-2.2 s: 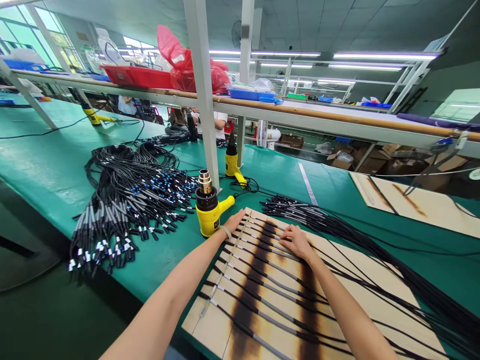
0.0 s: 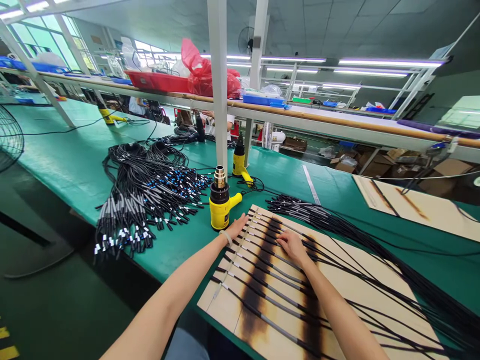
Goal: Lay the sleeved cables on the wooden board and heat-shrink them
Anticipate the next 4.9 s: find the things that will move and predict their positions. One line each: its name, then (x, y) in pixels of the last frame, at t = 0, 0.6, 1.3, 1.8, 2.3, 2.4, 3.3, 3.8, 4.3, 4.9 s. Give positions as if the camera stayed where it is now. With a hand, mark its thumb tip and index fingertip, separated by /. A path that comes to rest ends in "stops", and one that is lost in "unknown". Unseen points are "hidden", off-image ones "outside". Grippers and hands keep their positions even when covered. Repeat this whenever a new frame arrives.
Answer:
left hand: (247, 219)/(248, 215) (248, 218)/(250, 215) (250, 218)/(250, 216) (248, 223)/(247, 216) (247, 224)/(248, 219) (247, 224)/(247, 219) (243, 233)/(241, 223) (243, 239)/(242, 227) stops
right hand: (278, 239)/(277, 242) (280, 239)/(278, 240) (276, 244)/(274, 244) (274, 253)/(273, 254) (274, 254)/(273, 257) (275, 254)/(273, 255) (270, 264)/(269, 262) (269, 273)/(268, 276) (270, 276)/(269, 275) (264, 283)/(264, 281)

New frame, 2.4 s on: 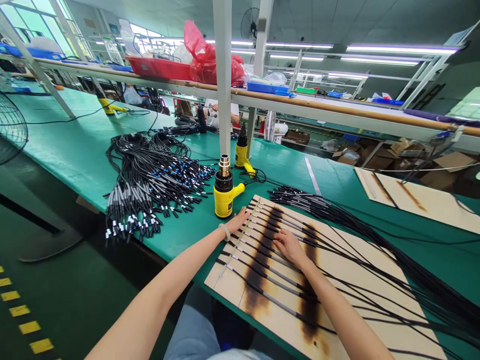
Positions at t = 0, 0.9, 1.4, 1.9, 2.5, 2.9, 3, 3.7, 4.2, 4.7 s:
left hand: (249, 212)/(249, 208) (246, 220)/(243, 211) (246, 226)/(244, 215) (243, 225)/(242, 215) (243, 226)/(242, 217) (237, 232)/(239, 222) stops
right hand: (275, 241)/(274, 241) (271, 249)/(270, 247) (270, 257)/(269, 259) (271, 259)/(270, 259) (266, 266)/(265, 264) (263, 275)/(262, 277) (263, 275)/(263, 278) (257, 287)/(260, 289) (289, 262)/(288, 262) (354, 261)/(346, 252)

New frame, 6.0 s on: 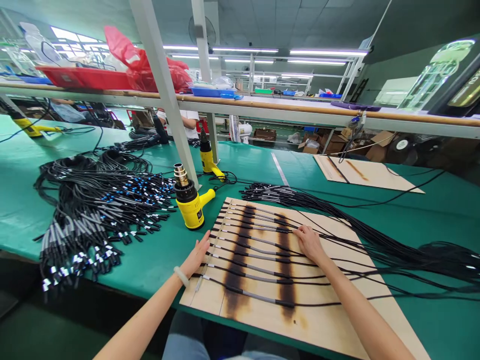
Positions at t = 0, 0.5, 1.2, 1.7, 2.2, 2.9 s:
yellow and black heat gun: (191, 204) (191, 204) (191, 204) (191, 204) (190, 204) (211, 179)
left hand: (210, 240)/(215, 232) (210, 242)/(215, 233) (211, 242)/(216, 233) (205, 237)/(207, 230) (199, 213)/(182, 201) (207, 186)/(206, 170)
right hand: (300, 236)/(292, 233) (300, 235)/(291, 232) (299, 237)/(292, 237) (301, 240)/(293, 237) (307, 243)/(300, 241) (321, 238)/(320, 235)

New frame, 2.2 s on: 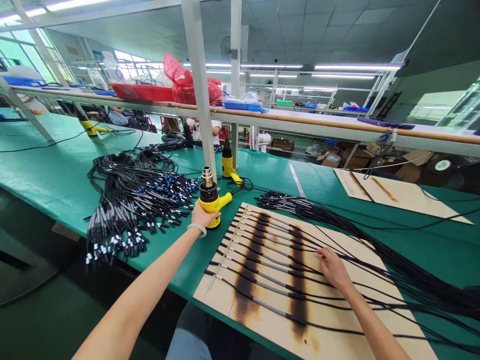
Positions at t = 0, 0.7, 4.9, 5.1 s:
yellow and black heat gun: (211, 203) (234, 182) (244, 190) (251, 192)
left hand: (218, 213)/(204, 200) (229, 188)/(229, 173) (232, 194)/(238, 177) (241, 188)/(256, 178)
right hand: (323, 259)/(316, 255) (340, 255)/(339, 252) unknown

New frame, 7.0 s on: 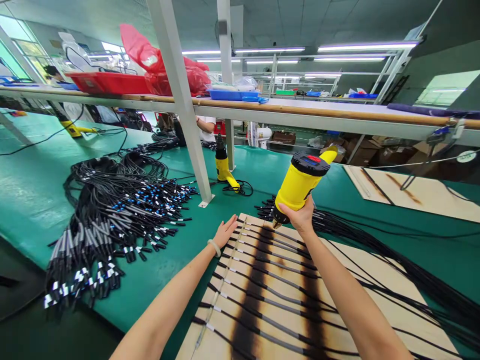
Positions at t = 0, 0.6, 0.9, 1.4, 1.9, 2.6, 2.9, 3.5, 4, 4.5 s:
yellow and black heat gun: (297, 188) (290, 187) (289, 187) (289, 186) (288, 185) (286, 184) (285, 185) (283, 184) stops
right hand: (278, 204)/(295, 194) (272, 204)/(288, 192) (272, 205)/(288, 191) (271, 205)/(287, 190) (270, 204)/(286, 189) (268, 204)/(285, 189) (267, 204)/(284, 190) (266, 204)/(282, 191) stops

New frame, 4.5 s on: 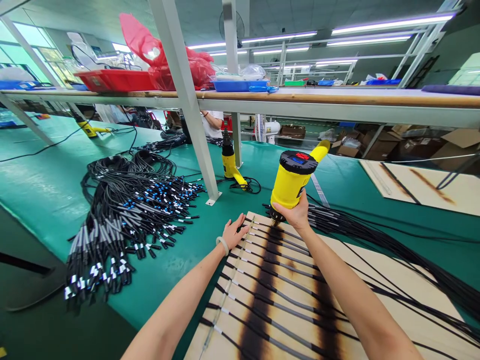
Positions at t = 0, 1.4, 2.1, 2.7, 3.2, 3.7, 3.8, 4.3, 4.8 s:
yellow and black heat gun: (290, 183) (294, 189) (301, 193) (295, 193) (291, 191) (290, 191) (290, 190) (290, 186) (290, 186)
right hand: (272, 204)/(289, 189) (276, 210)/(294, 194) (281, 214)/(298, 199) (275, 212)/(292, 198) (272, 211)/(289, 197) (272, 210)/(288, 195) (272, 209)/(288, 194) stops

